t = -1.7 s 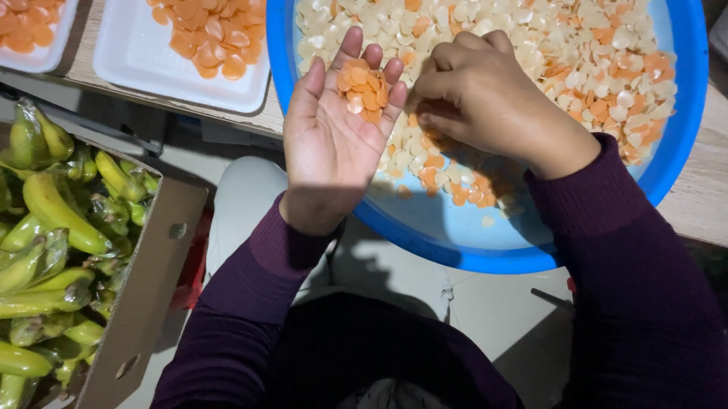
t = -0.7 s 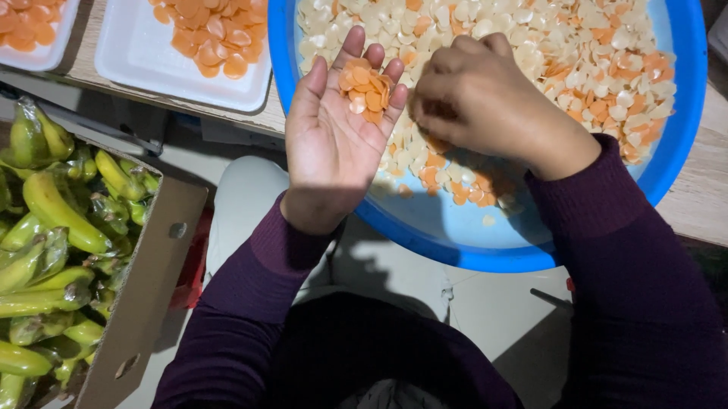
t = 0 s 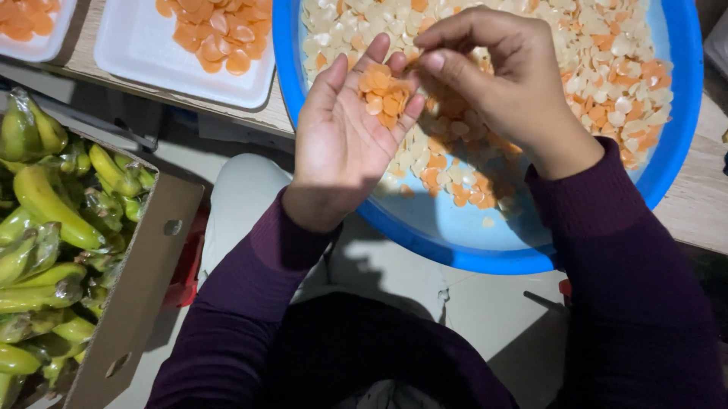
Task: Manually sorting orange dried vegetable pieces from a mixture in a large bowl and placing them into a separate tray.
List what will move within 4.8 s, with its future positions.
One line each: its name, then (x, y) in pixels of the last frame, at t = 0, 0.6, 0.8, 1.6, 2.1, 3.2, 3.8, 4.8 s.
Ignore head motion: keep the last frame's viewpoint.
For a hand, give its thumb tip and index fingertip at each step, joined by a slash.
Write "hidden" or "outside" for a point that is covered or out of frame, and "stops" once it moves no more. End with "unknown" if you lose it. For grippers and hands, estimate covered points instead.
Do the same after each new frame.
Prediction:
left hand: (342, 60)/(382, 42) (331, 60)/(368, 38) (331, 60)/(368, 37) (339, 59)/(377, 38) (335, 59)/(375, 37) (348, 58)/(399, 45) (353, 56)/(407, 44) (353, 56)/(408, 46)
right hand: (423, 55)/(421, 45) (430, 66)/(427, 58) (424, 66)/(428, 58) (443, 80)/(443, 79) (450, 98)/(451, 90) (403, 81)/(411, 74) (400, 89)/(413, 85) (412, 58)/(419, 61)

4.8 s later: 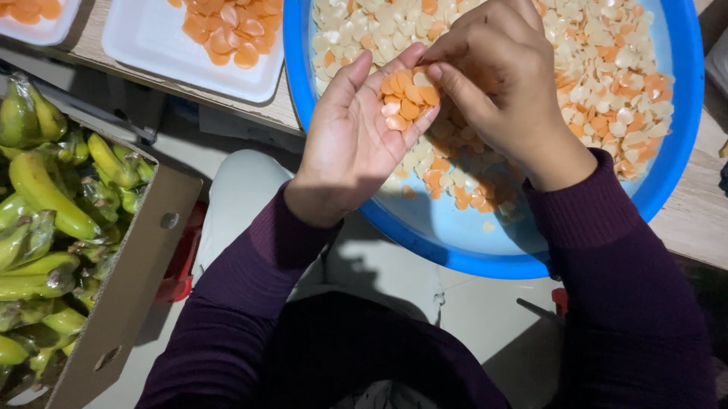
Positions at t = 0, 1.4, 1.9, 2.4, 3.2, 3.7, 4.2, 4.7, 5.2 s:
handful of orange dried slices: (407, 97) (344, 32) hidden hidden hidden hidden hidden hidden hidden
left hand: (365, 56)/(420, 49) outside unknown
right hand: (425, 60)/(431, 63) outside outside (518, 75)/(525, 86) (590, 186)/(581, 171) (445, 119)/(451, 118) (506, 5)/(507, 10) (403, 70)/(415, 64) (439, 39)/(439, 32)

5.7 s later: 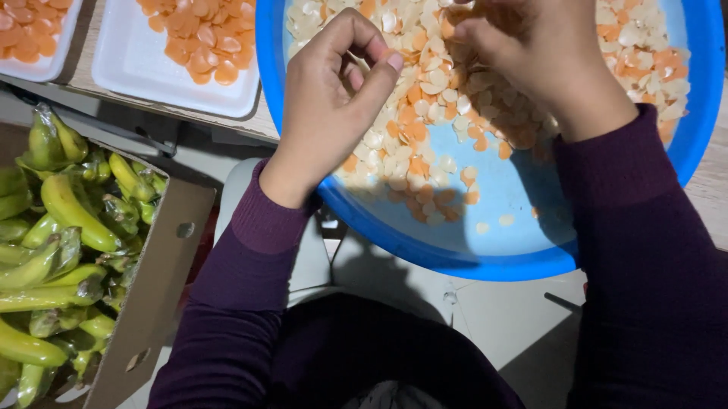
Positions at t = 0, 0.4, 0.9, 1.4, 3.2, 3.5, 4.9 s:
left hand: (395, 59)/(379, 70) (401, 65)/(383, 74) (407, 71)/(414, 54) (397, 58)/(394, 58) (403, 62)/(400, 60) (402, 63)/(403, 47) (363, 23)/(374, 18)
right hand: (460, 21)/(470, 6) (444, 27)/(446, 35) (404, 66)/(407, 60) (413, 113)/(419, 115) (446, 25)/(445, 23) (409, 49)/(416, 43) (495, 10)/(497, 20)

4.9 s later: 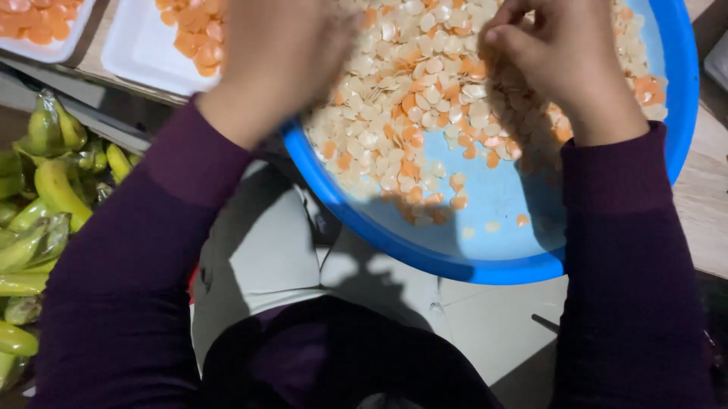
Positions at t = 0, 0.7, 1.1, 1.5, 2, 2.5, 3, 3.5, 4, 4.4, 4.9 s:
small stack of orange dried slices: hidden hidden (438, 56) (431, 56) (406, 28) (413, 43) (417, 53) outside (382, 16) (412, 54) (419, 47)
left hand: (370, 30)/(380, 26) (436, 67)/(433, 58) (447, 58)/(444, 58) (433, 44)/(432, 48) (415, 33)/(412, 46) (421, 45)/(420, 58) (428, 54)/(429, 61) outside/(378, 3) (388, 20)/(389, 23) (419, 54)/(420, 51) (420, 50)/(415, 46)
right hand: (492, 29)/(493, 38) (468, 70)/(470, 67) (429, 57)/(445, 49) (444, 34)/(455, 29) (473, 64)/(469, 67) (479, 62)/(482, 66) (442, 53)/(441, 61) (411, 67)/(406, 59) (407, 75)/(412, 66) (427, 41)/(429, 41) (426, 43)/(428, 45)

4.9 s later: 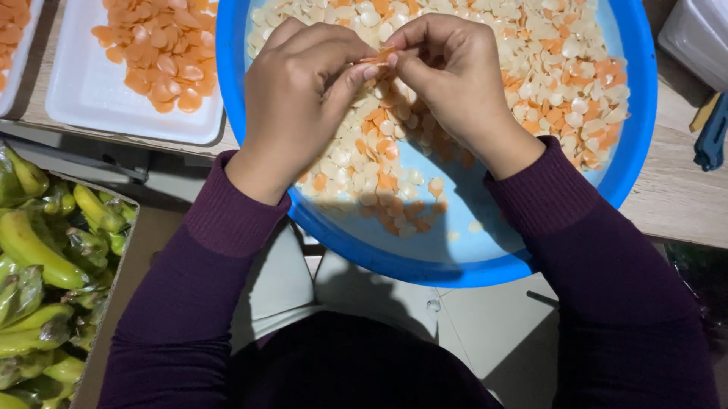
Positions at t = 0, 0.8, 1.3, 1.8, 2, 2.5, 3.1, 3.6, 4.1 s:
right hand: (384, 52)/(385, 54) (373, 68)/(378, 63) (446, 7)/outside (380, 98)/(382, 87) (389, 90)/(393, 85) (387, 76)/(393, 76) (384, 113)/(393, 98) (406, 57)/(406, 66) (386, 48)/(391, 50)

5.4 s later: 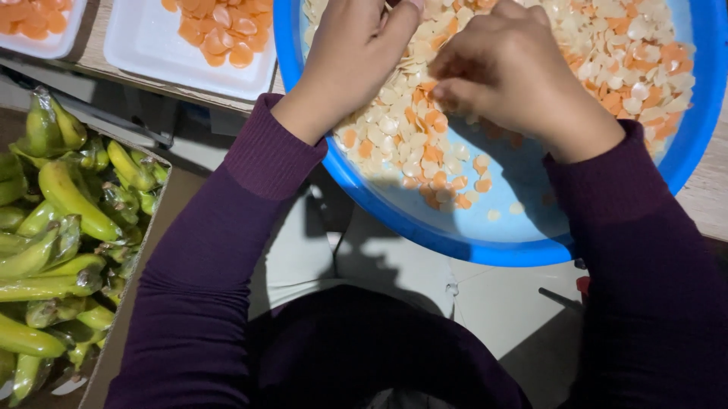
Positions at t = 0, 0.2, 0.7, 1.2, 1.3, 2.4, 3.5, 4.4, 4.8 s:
left hand: (410, 2)/(410, 16) (421, 1)/(409, 22) (443, 18)/(445, 34) (433, 16)/(434, 14) (433, 16)/(422, 21) (438, 36)/(443, 38) unknown
right hand: (436, 90)/(441, 76) (439, 89)/(442, 83) (442, 30)/(452, 26) (455, 76)/(458, 67) (465, 104)/(464, 88) (445, 30)/(454, 28) (441, 95)/(439, 98) (458, 83)/(463, 82) (464, 39)/(469, 38)

